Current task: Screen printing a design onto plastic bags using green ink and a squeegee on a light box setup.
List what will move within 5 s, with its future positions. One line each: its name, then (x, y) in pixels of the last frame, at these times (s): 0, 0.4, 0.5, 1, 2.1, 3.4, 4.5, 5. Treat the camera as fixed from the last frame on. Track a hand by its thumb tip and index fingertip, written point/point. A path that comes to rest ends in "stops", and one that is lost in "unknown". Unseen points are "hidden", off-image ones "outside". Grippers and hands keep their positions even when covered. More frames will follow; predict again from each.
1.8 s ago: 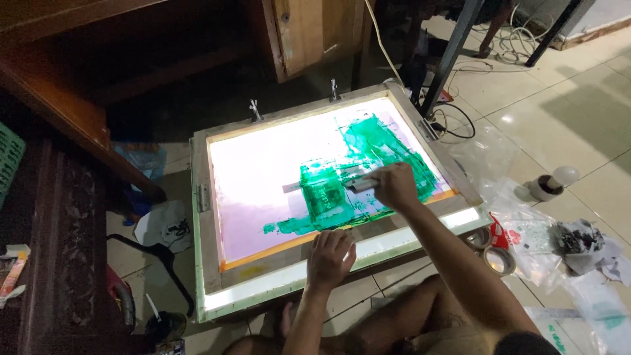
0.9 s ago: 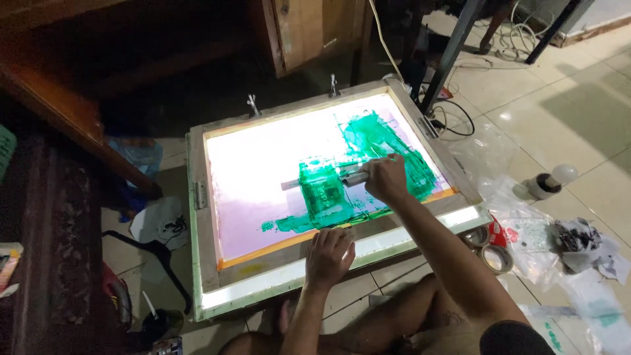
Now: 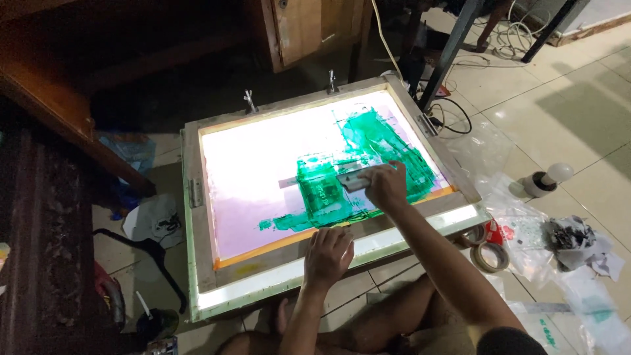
small metal-handled squeegee: (359, 178) (361, 173) (375, 191) (378, 195) (373, 194) (355, 185) (301, 187) (317, 178)
left hand: (350, 241)/(349, 238) (346, 241)/(346, 237) (346, 241)/(346, 237) (347, 242)/(347, 235) (348, 240)/(348, 233) (352, 240)/(350, 236) (361, 248)/(350, 252) (357, 247)/(344, 253)
right hand: (364, 180)/(360, 178) (377, 174)/(364, 171) (388, 189)/(376, 186) (389, 196)/(382, 191) (387, 196)/(377, 190) (362, 186)/(360, 185) (311, 195)/(315, 182) (323, 178)/(334, 172)

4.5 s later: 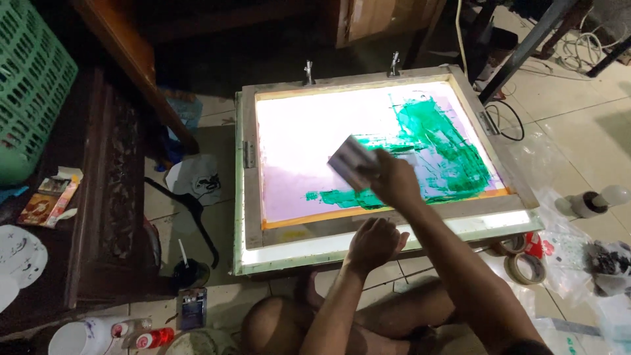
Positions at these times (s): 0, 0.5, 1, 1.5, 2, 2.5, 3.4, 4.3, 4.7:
small metal-handled squeegee: (354, 164) (371, 157) (393, 152) (420, 158) (411, 179) (406, 165) (417, 180) (410, 171) (414, 188)
right hand: (364, 173)/(368, 161) (380, 157)/(388, 153) (399, 159)/(407, 150) (436, 163)/(432, 153) (429, 188)/(428, 190) (426, 176)/(423, 176) (431, 180)/(429, 180) (426, 177)/(424, 174) (430, 191)/(423, 191)

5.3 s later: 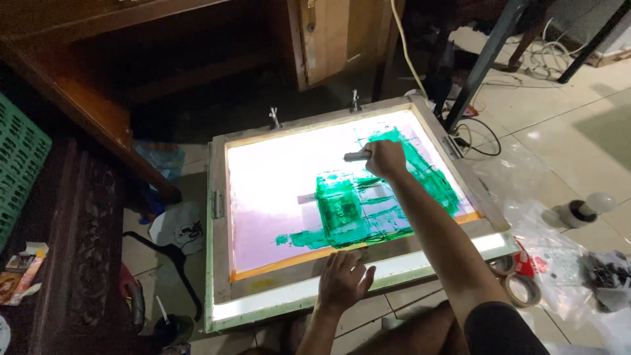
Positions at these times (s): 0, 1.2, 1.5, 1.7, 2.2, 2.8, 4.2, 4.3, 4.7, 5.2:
small metal-handled squeegee: (361, 155) (360, 168) (361, 157) (361, 169) (359, 163) (358, 145) (363, 147) (360, 148) (355, 142) (357, 150)
right hand: (375, 161)/(364, 153) (372, 173)/(364, 169) (375, 161)/(367, 159) (373, 173)/(367, 169) (372, 165)/(363, 160) (373, 148)/(366, 141) (378, 154)/(366, 149) (376, 150)/(365, 144) (369, 144)/(361, 136) (373, 153)/(362, 149)

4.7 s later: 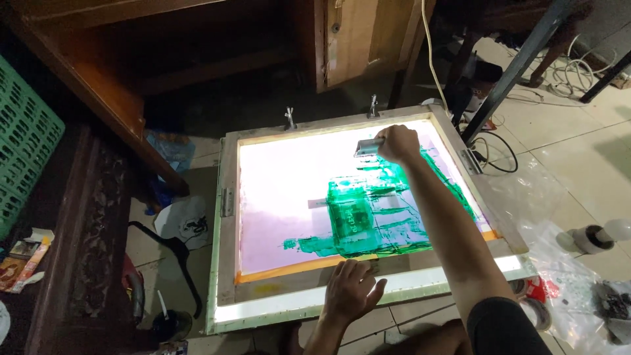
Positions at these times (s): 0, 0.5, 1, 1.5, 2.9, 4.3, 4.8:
small metal-handled squeegee: (372, 147) (374, 155) (375, 160) (387, 186) (400, 216) (390, 210) (385, 181)
right hand: (386, 149)/(378, 141) (390, 160)/(378, 154) (391, 163)/(380, 154) (403, 190)/(393, 187) (411, 221)/(404, 215) (398, 209)/(401, 215) (398, 180)/(395, 182)

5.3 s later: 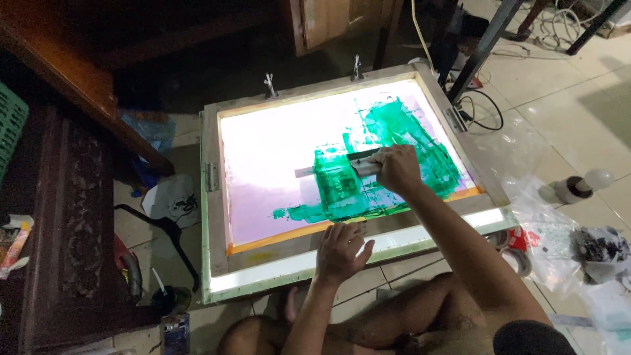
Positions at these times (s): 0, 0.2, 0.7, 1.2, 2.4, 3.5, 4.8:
small metal-handled squeegee: (367, 162) (367, 148) (371, 155) (392, 210) (370, 159) (379, 183) (382, 172)
right hand: (381, 159)/(382, 169) (379, 150)/(379, 153) (382, 152)/(382, 158) (409, 209)/(392, 206) (385, 163)/(378, 164) (394, 190)/(393, 190) (395, 174)/(394, 176)

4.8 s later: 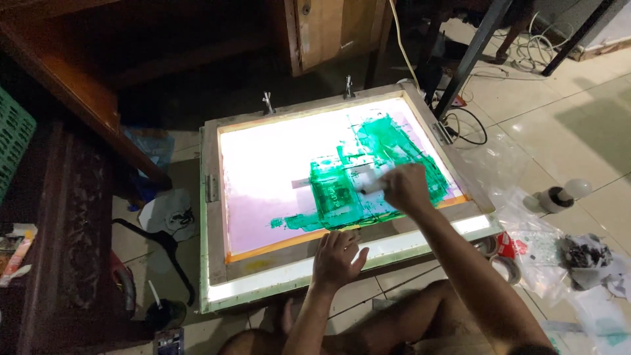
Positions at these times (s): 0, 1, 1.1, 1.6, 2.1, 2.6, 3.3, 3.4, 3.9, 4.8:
small metal-handled squeegee: (375, 185) (376, 219) (376, 221) (359, 170) (411, 208) (385, 180) (386, 138) (397, 130) (373, 139) (360, 157)
right hand: (387, 187)/(386, 189) (386, 218)/(379, 214) (385, 222)/(380, 218) (368, 170)/(366, 171) (419, 207)/(416, 203) (396, 180)/(390, 178) (391, 141)/(397, 134) (397, 138)/(411, 132) (381, 149)/(389, 145) (369, 159)/(368, 162)

